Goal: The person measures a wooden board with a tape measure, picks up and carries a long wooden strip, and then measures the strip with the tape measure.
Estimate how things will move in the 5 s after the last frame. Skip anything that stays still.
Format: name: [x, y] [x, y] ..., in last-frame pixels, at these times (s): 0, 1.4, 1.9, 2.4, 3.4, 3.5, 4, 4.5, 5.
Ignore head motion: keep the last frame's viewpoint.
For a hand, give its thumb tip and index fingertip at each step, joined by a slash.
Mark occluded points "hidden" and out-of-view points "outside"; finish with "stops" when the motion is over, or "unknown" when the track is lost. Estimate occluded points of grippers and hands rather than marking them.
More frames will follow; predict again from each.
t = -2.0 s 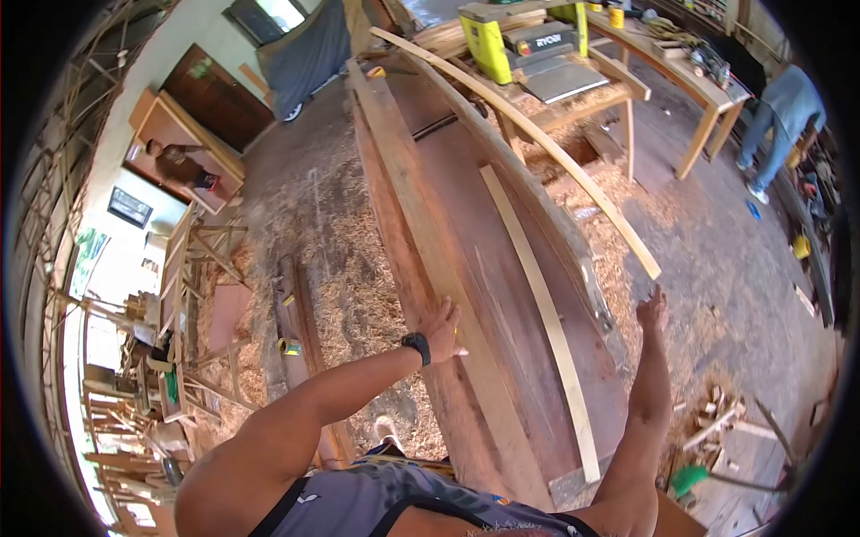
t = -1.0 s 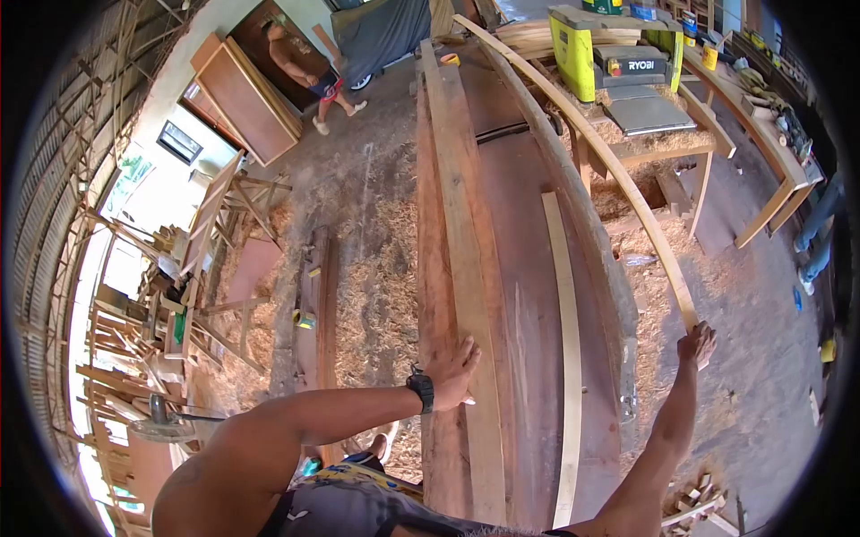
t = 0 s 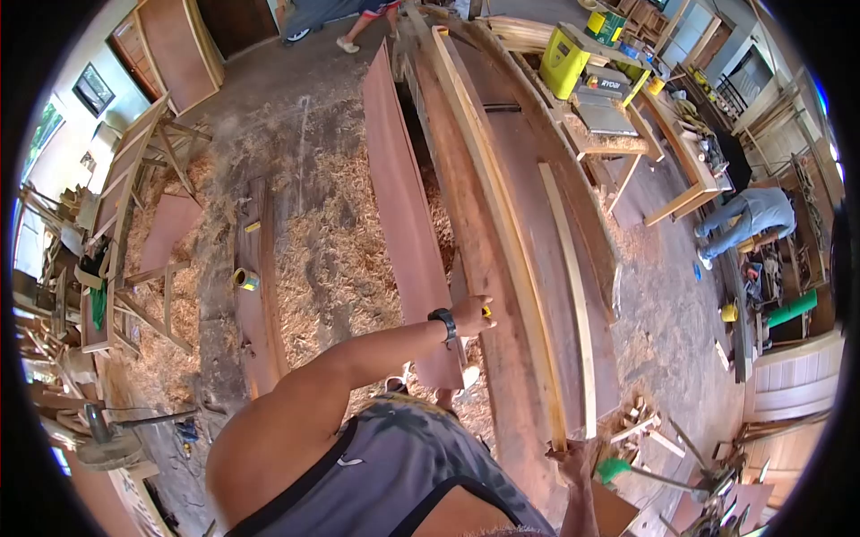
long thin pale wooden strip: [508, 215] [513, 293] [514, 278] [512, 248] stops
yellow tape measure: [486, 313] [508, 366] [513, 391] [523, 392] [520, 405] [522, 432] [523, 423] [523, 411] [546, 418]
left hand: [494, 325]/[492, 297] [531, 352]/[526, 356] [530, 379]/[526, 391] [526, 368]/[524, 370] [516, 279]/[515, 290] [508, 242]/[510, 253] [486, 161]/[489, 165] [491, 199]/[494, 203] [518, 334]/[547, 325]
right hand: [547, 454]/[549, 447] [546, 487]/[561, 470] [560, 462]/[575, 454] [513, 395]/[527, 388] [515, 395]/[520, 394] [517, 420]/[524, 416] [519, 418]/[523, 414] [522, 398]/[523, 395] [535, 418]/[543, 419]

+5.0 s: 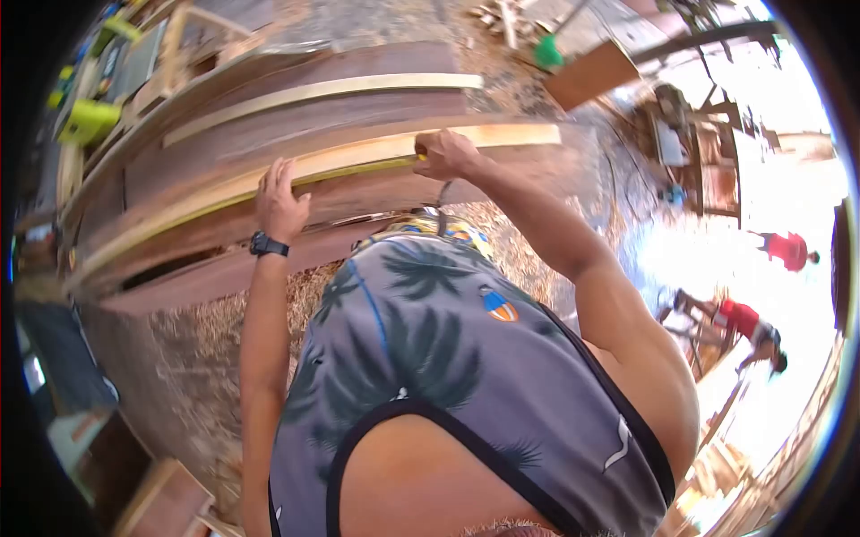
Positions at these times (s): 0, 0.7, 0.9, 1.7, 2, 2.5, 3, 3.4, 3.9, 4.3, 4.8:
long thin pale wooden strip: [302, 168] [302, 168] [302, 168] [302, 168] [302, 168] [302, 168] [302, 168] [302, 168] [302, 168] [521, 136] [615, 163]
yellow tape measure: [423, 154] [575, 137] [574, 137] [538, 153] [478, 194] [415, 257] [473, 274] [548, 286] [597, 261] [634, 227] [629, 202]
left hand: [304, 194]/[292, 159] [298, 180]/[301, 156] [297, 179]/[301, 156] [317, 179]/[304, 169] [343, 190]/[332, 179] [334, 230]/[327, 220] [354, 243]/[349, 235] [500, 261]/[492, 255] [556, 199]/[571, 170] [539, 154]/[548, 128] [616, 179]/[620, 156]
right hand: [421, 168]/[428, 154] [571, 136]/[570, 133] [567, 138]/[567, 134] [552, 166]/[547, 161] [487, 207]/[481, 200] [418, 274]/[416, 266] [475, 281]/[474, 276] [550, 286]/[547, 279] [601, 255]/[593, 256] [641, 220]/[634, 224] [633, 199]/[622, 198]

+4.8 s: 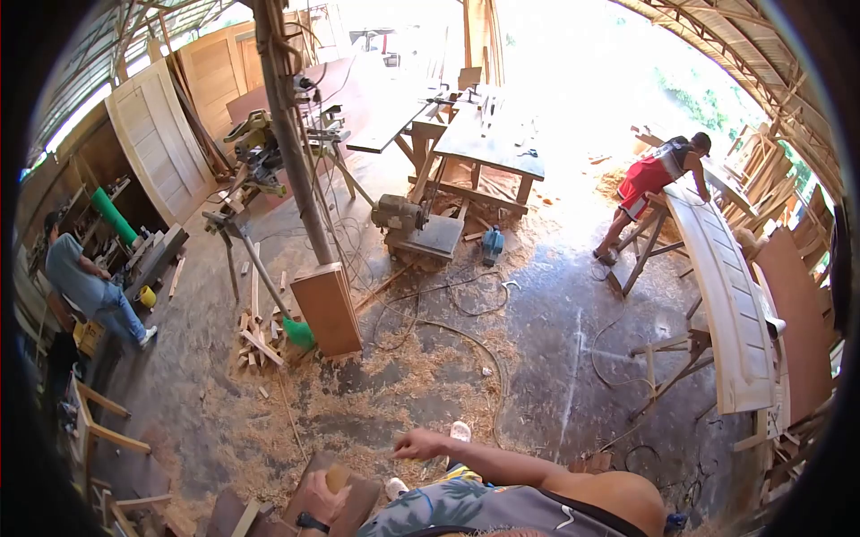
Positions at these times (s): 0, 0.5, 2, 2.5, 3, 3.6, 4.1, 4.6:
long thin pale wooden strip: [332, 486] [402, 393] [481, 193] [499, 168] [493, 141] [508, 113] [509, 106] [509, 106]
yellow tape measure: [400, 452] [425, 412] [598, 340] [615, 266] [612, 235] [601, 169] [575, 113] [565, 106]
left hand: [350, 489]/[328, 475] [423, 371]/[399, 347] [491, 198]/[479, 195] [514, 167]/[505, 164] [500, 151]/[493, 146] [531, 114]/[525, 109] [569, 110]/[574, 114] [565, 104]/[568, 106]
right hand: [394, 456]/[397, 453] [409, 389]/[404, 406] [594, 328]/[592, 334] [611, 257]/[611, 263] [607, 231]/[607, 235] [598, 164]/[599, 169] [574, 107]/[573, 108] [575, 110]/[576, 113]

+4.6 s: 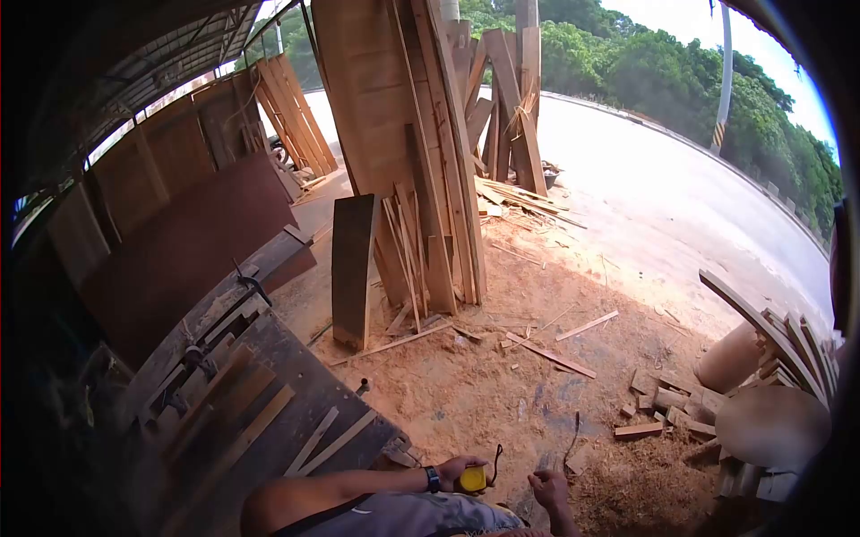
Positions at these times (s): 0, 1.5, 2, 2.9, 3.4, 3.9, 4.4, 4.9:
yellow tape measure: [472, 478] hidden [467, 276] [463, 186] hidden hidden hidden hidden
long thick wooden board: hidden [472, 165] [472, 165] [477, 154] [476, 141] [486, 156] [510, 200] [417, 221]
left hand: [485, 462]/[491, 478] [456, 315]/[455, 321] [460, 266]/[458, 272] [469, 181]/[456, 185] [504, 279]/[502, 291] [510, 290]/[514, 302] [530, 341]/[536, 355] [522, 377]/[521, 393]
right hand: [529, 478]/[535, 477] [484, 177]/[484, 178] [453, 174]/[450, 173] [470, 155]/[472, 156] [477, 153]/[479, 153] [472, 147]/[468, 153] [457, 165]/[449, 176] [409, 217]/[405, 234]

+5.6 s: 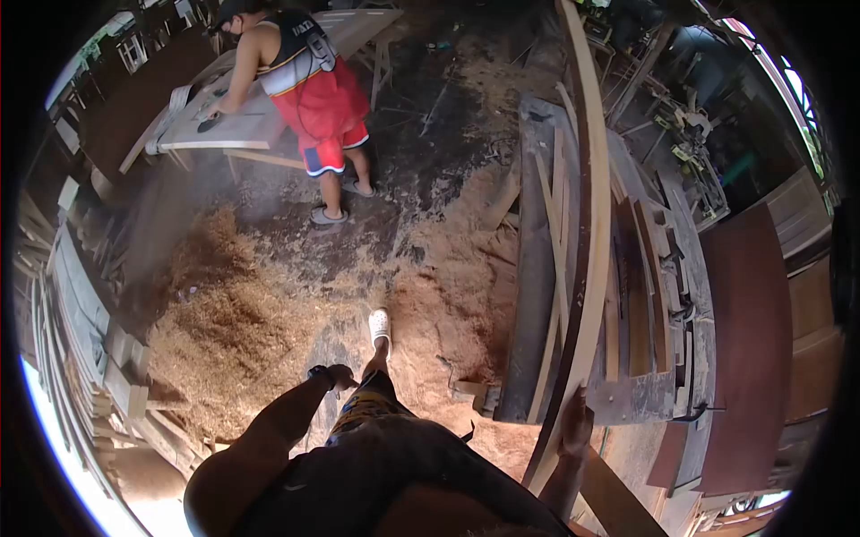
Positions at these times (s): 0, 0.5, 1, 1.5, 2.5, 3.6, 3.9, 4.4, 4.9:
yellow tape measure: hidden hidden hidden hidden [459, 50] [482, 35] [486, 33] [505, 30] [521, 28]
long thick wooden board: [586, 315] [519, 232] [507, 162] [516, 120] [528, 83] [550, 78] stops
left hand: [360, 388]/[350, 380] [372, 237]/[365, 236] [397, 158]/[395, 162] [412, 115]/[404, 119] [464, 51]/[467, 54] [486, 41]/[488, 44] [491, 34]/[492, 37] [517, 24]/[514, 27] [520, 27]/[522, 29]
right hand: [586, 388]/[566, 407] [510, 214]/[504, 239] [506, 119]/[504, 135] [509, 67]/[503, 78] [527, 33]/[528, 41] [545, 29]/[546, 33] [549, 31]/[551, 35] [550, 27]/[551, 31] [533, 19]/[534, 22]

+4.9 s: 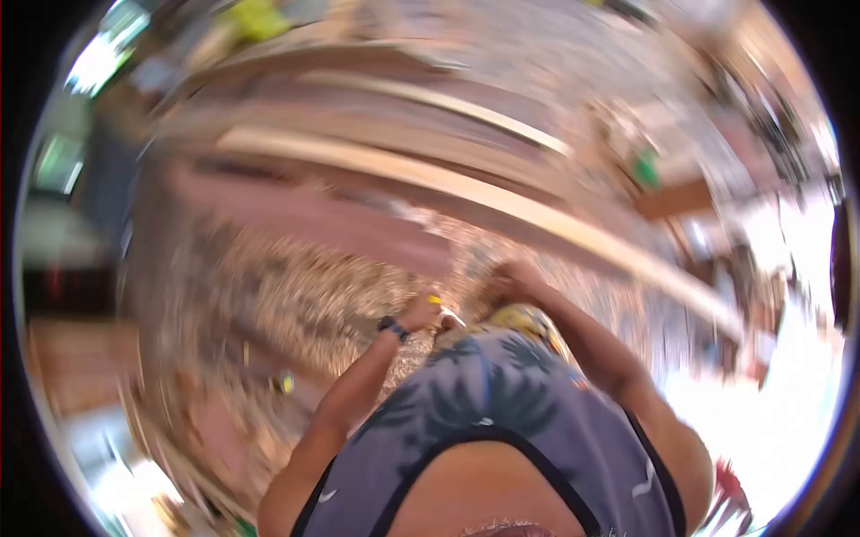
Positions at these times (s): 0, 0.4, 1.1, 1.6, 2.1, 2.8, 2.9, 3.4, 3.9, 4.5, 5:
yellow tape measure: [434, 301] [505, 278] [523, 228] [565, 230] [560, 235] [554, 239] [538, 245] [502, 259] [469, 296] [415, 328] [343, 298]
left hand: [439, 309]/[436, 297] [511, 285]/[521, 251] [497, 231]/[485, 222] [557, 236]/[543, 229] [557, 238]/[539, 231] [555, 243]/[540, 239] [548, 245]/[536, 244] [503, 266]/[497, 265] [475, 294]/[467, 298] [423, 323]/[420, 324] [349, 300]/[349, 291]
right hand: [492, 291]/[494, 284] [510, 294]/[509, 285] [700, 287]/[697, 285] [669, 277]/[661, 276] [694, 303]/[692, 300] [696, 300]/[693, 301] [680, 298]/[682, 289] [606, 218]/[596, 224] [541, 199]/[535, 206] [482, 268]/[481, 281] [637, 294]/[641, 277]

